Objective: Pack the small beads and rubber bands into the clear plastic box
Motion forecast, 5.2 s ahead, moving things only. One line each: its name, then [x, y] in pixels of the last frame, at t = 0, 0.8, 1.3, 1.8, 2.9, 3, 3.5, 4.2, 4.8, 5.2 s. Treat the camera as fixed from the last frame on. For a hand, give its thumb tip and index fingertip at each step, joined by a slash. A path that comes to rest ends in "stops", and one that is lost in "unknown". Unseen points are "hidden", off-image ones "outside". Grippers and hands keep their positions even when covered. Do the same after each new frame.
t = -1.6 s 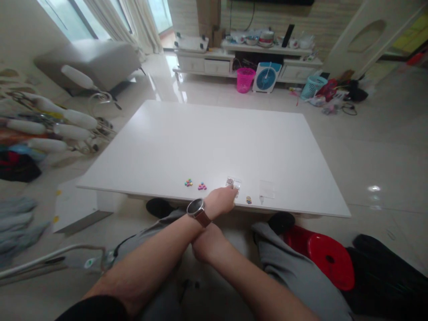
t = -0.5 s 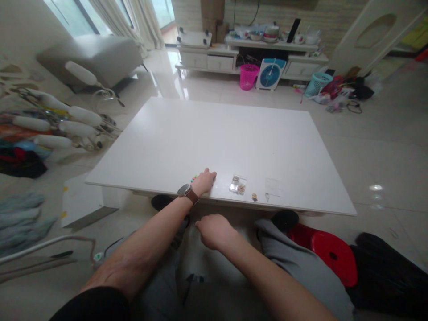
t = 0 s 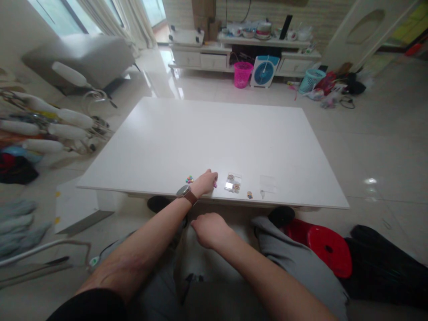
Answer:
bunch of pink and purple beads: [215, 184] [215, 183] [216, 183] [214, 181] hidden hidden [213, 176] [214, 177] [215, 176] [224, 172]
left hand: [211, 185]/[215, 182] [212, 185]/[214, 185] [213, 186]/[215, 187] [211, 180]/[214, 180] [208, 175]/[211, 176] [208, 176]/[212, 177] [210, 179]/[213, 179] [212, 180]/[214, 179] [214, 177]/[220, 170] [214, 176]/[221, 168]
right hand: [198, 231]/[197, 232] [199, 231]/[198, 232] [199, 232]/[196, 232] [217, 202]/[215, 201] [240, 175]/[240, 177] [239, 177]/[240, 178] [239, 178]/[240, 178] [240, 176]/[240, 175] [218, 178]/[218, 178] [226, 172]/[227, 174]

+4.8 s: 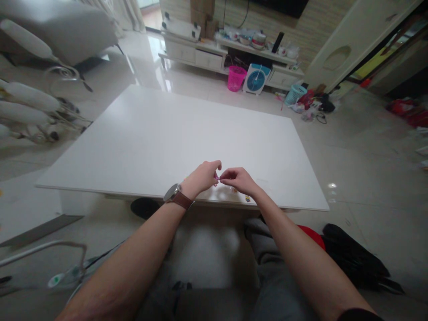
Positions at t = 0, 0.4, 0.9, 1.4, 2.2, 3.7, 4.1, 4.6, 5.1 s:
bunch of pink and purple beads: [218, 179] [227, 175] [235, 182] [235, 181] [236, 180] [235, 180] [236, 181] [235, 181] hidden
left hand: [216, 180]/[222, 173] [217, 179]/[224, 171] [216, 179]/[223, 172] [215, 179]/[223, 172] [221, 178]/[224, 171] [222, 169]/[224, 166] [220, 167]/[223, 166] [210, 172]/[215, 172] [211, 172]/[215, 172]
right hand: [221, 181]/[220, 180] [228, 175]/[228, 177] [237, 180]/[237, 182] [237, 179]/[236, 178] [237, 172]/[236, 171] [237, 181]/[237, 182] [237, 180]/[238, 181] [235, 180]/[237, 180] [227, 180]/[226, 177]

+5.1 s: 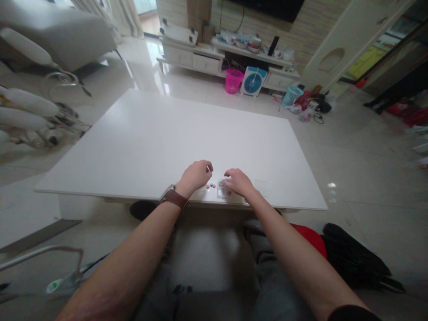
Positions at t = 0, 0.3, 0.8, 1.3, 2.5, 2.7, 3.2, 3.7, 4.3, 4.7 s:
small blue bead: [211, 185] [211, 185] [211, 184] [213, 170] hidden hidden hidden hidden hidden hidden
left hand: [208, 173]/[212, 173] [208, 173]/[212, 173] [207, 173]/[211, 173] [212, 171]/[215, 172] [218, 166]/[216, 163] [219, 166]/[215, 163] [219, 166]/[215, 163] [218, 167]/[216, 163] [219, 167]/[216, 164] [222, 170]/[220, 168]
right hand: [225, 181]/[224, 178] [214, 185]/[212, 184] [209, 186]/[211, 186] [214, 174]/[212, 174] [228, 176]/[229, 177] [228, 183]/[229, 185] [227, 184]/[228, 185] [227, 184]/[229, 183] [227, 184]/[228, 183] [221, 172]/[220, 171]

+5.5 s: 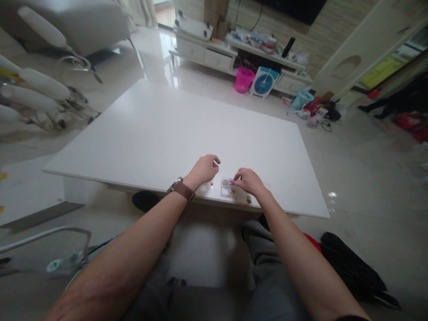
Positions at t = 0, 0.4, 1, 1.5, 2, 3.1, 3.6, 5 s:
bunch of green and multicoloured beads: hidden hidden hidden [189, 178] [189, 178] [189, 178] hidden [207, 178]
small orange bead: [211, 184] [211, 184] [211, 184] [219, 179] [228, 174] [234, 182] hidden hidden
left hand: [216, 170]/[221, 167] [215, 168]/[220, 166] [212, 171]/[218, 171] [211, 184]/[215, 186] [226, 178]/[228, 173] [220, 175]/[224, 170] [205, 164]/[209, 160] [204, 181]/[209, 180]

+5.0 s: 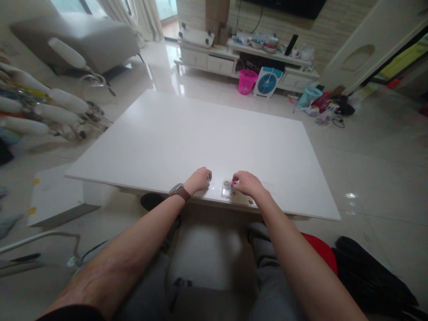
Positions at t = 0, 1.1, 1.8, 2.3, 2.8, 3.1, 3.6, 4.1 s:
bunch of green and multicoloured beads: [208, 179] [208, 177] [208, 180] [209, 181] [209, 180] [210, 180] [210, 180] [218, 177]
left hand: [205, 182]/[210, 182] [204, 178]/[210, 178] [204, 180]/[209, 179] [204, 180]/[208, 180] [204, 181]/[210, 180] [207, 182]/[210, 182] [207, 181]/[209, 182] [219, 178]/[218, 178]
right hand: [234, 184]/[233, 184] [236, 185]/[234, 184] [234, 185]/[231, 181] [231, 194]/[223, 178] [234, 191]/[226, 176] [233, 190]/[226, 177] [232, 189]/[226, 178] [225, 181]/[221, 177]

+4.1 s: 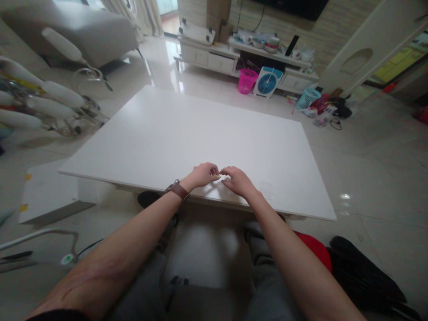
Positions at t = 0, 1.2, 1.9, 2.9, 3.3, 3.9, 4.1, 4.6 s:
bunch of green and multicoloured beads: [217, 176] [218, 174] [215, 173] [218, 173] [220, 174] [227, 182] stops
left hand: [218, 178]/[217, 177] [220, 175]/[220, 178] [218, 176]/[219, 176] [218, 174]/[221, 173] [220, 174]/[222, 177] [219, 173]/[221, 174] [217, 172]/[220, 173] [213, 169]/[217, 170]
right hand: [224, 180]/[220, 176] [222, 175]/[220, 176] [230, 187]/[229, 189] [223, 175]/[223, 176] [221, 175]/[219, 178] [230, 185]/[228, 187] stops

